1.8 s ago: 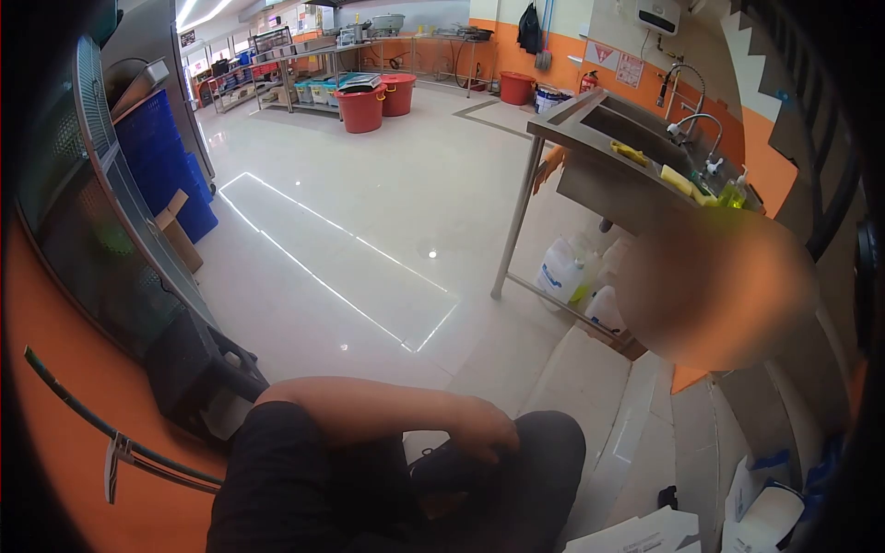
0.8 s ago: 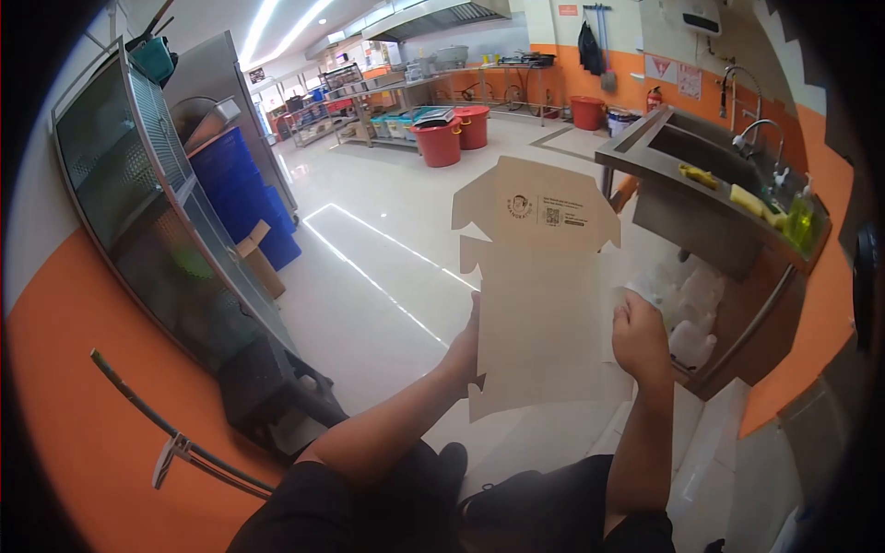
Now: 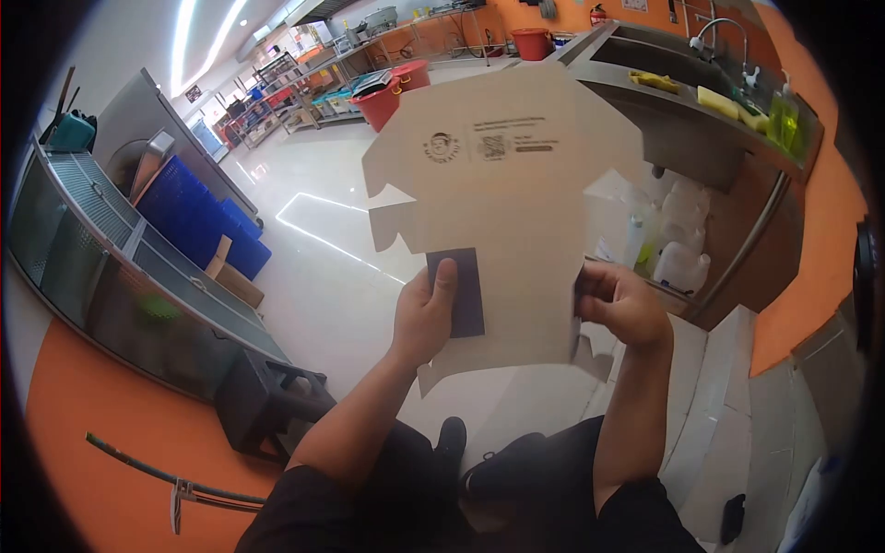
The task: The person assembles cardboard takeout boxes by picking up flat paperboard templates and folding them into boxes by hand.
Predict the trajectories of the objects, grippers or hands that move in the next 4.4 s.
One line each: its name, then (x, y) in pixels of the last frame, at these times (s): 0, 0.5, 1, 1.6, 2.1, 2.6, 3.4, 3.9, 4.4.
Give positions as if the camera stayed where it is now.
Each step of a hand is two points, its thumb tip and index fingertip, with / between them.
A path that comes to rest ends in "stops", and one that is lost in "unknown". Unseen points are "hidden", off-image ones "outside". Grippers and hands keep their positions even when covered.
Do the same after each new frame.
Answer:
navy and white paperboard takeout box: (509, 235) (504, 233) (458, 241) (416, 252) (417, 289) (413, 279) (413, 263) stops
left hand: (448, 259)/(467, 271) (501, 304)/(476, 265) (495, 312)/(493, 288) (460, 297)/(454, 271) (427, 278)/(429, 264) (458, 291)/(461, 270) (449, 291)/(450, 261) (449, 289)/(450, 261) (448, 288)/(456, 266)
right hand: (584, 298)/(558, 275) (547, 271)/(540, 282) (533, 264)/(503, 277) (500, 311)/(491, 285) (506, 319)/(487, 297) (499, 328)/(491, 300) (473, 319)/(463, 300) (470, 316)/(463, 297) (469, 317)/(461, 292)

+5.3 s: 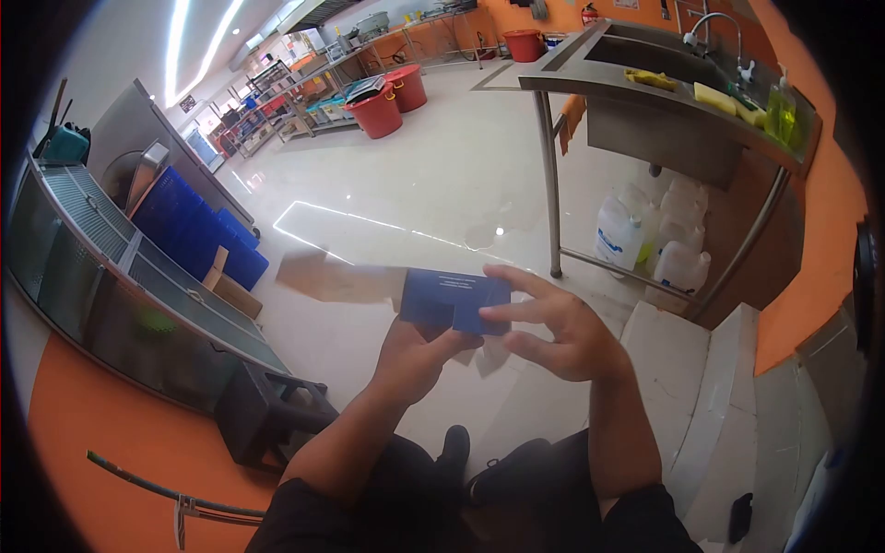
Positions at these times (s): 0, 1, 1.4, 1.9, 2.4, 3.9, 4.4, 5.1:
navy and white paperboard takeout box: (431, 299) (507, 296) (522, 302) (536, 354) (530, 369) (456, 306) (513, 317) (501, 300)
left hand: (469, 322)/(471, 295) (469, 346)/(488, 326) (477, 319)/(480, 313) (479, 345)/(486, 333) (473, 343)/(480, 336) (490, 347)/(490, 339) (476, 331)/(478, 313) (473, 326)/(460, 288)
right hand: (504, 357)/(485, 312) (608, 236)/(583, 245) (562, 273)/(560, 239) (559, 322)/(543, 280) (552, 338)/(553, 322) (531, 337)/(527, 339) (533, 327)/(531, 313) (528, 321)/(525, 314)

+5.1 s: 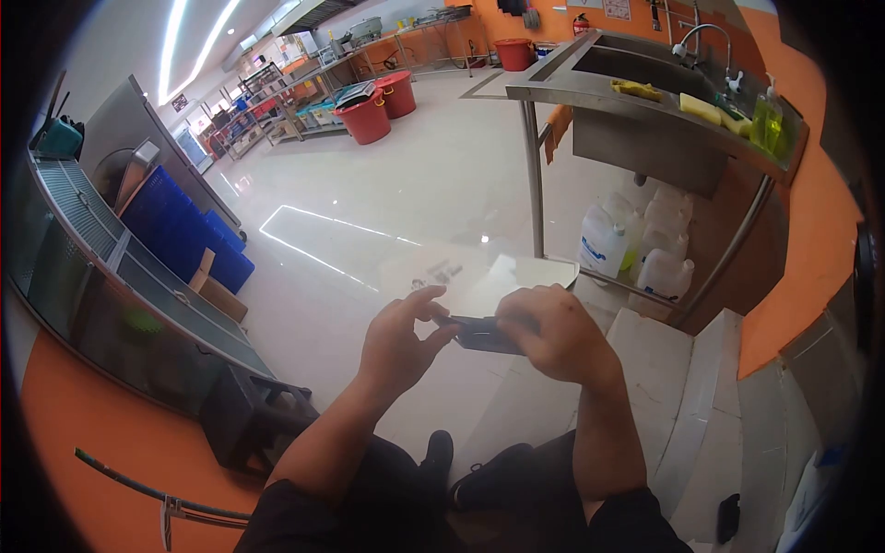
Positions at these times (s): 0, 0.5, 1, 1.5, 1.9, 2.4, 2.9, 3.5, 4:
navy and white paperboard takeout box: (481, 304) (474, 292) (487, 300) (498, 296) (461, 243) (495, 264) (489, 311) (483, 320) (472, 318)
left hand: (454, 329)/(442, 293) (456, 340)/(449, 315) (463, 334)/(464, 303) (493, 364)/(486, 304) (433, 316)/(393, 265) (453, 329)/(436, 285) (481, 353)/(464, 289) (475, 360)/(467, 323) (470, 357)/(461, 320)
right hand: (507, 325)/(504, 317) (488, 337)/(483, 330) (497, 335)/(488, 308) (500, 324)/(497, 270) (606, 251)/(609, 228) (593, 253)/(598, 229) (530, 301)/(541, 274) (505, 316)/(506, 293) (496, 359)/(492, 298)

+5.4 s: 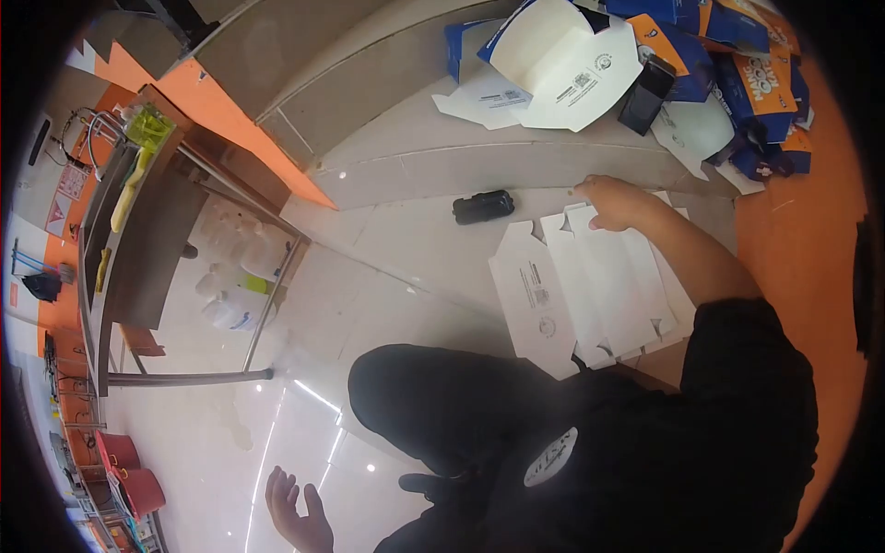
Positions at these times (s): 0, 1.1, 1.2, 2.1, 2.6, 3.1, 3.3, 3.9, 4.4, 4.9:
navy and white paperboard takeout box: (588, 288) (517, 316) (508, 319) (219, 515) (196, 473) (194, 482) (189, 484) (196, 482) (212, 529) (220, 542)

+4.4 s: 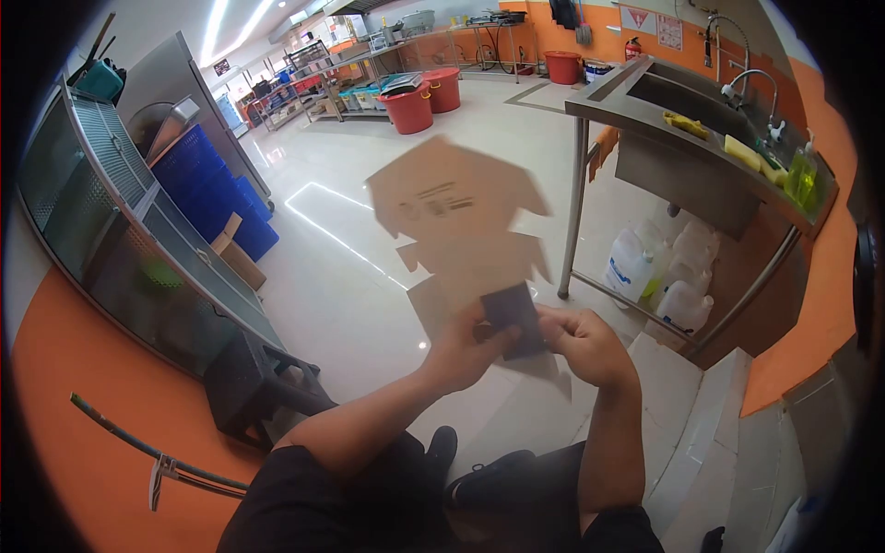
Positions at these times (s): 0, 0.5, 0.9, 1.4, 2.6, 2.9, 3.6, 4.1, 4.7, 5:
navy and white paperboard takeout box: (477, 263) (460, 271) (433, 272) (480, 280) (457, 272) (444, 278) (449, 289) (447, 291) (529, 284) (542, 329)
left hand: (514, 328)/(513, 308) (494, 308)/(493, 285) (472, 285)/(470, 268) (482, 298)/(489, 278) (483, 300)/(486, 278) (480, 301)/(482, 278) (488, 305)/(483, 286) (491, 313)/(489, 289) (498, 332)/(508, 303) (500, 349)/(513, 301)
right hand: (539, 319)/(521, 316) (533, 336)/(532, 302) (531, 345)/(528, 302) (569, 322)/(566, 297) (504, 323)/(506, 297) (502, 324)/(502, 297) (529, 326)/(520, 307) (516, 328)/(510, 307) (570, 284)/(567, 265) (566, 292)/(574, 269)

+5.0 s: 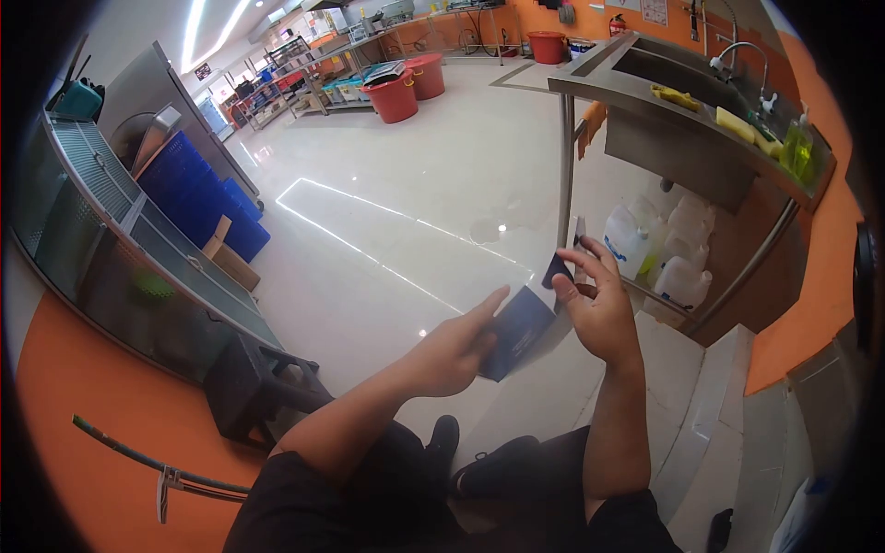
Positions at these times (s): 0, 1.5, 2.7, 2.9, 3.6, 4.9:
navy and white paperboard takeout box: (532, 315) (528, 317) (540, 298) (489, 292) (474, 283) (514, 356)
left hand: (490, 338)/(501, 287) (492, 357)/(505, 325) (499, 351)/(491, 290) (476, 296)/(475, 281) (433, 261)/(462, 254) (510, 341)/(512, 304)
right hand: (556, 275)/(564, 251) (535, 316)/(540, 287) (582, 327)/(591, 258) (561, 312)/(577, 250) (507, 339)/(496, 280) (541, 345)/(548, 321)

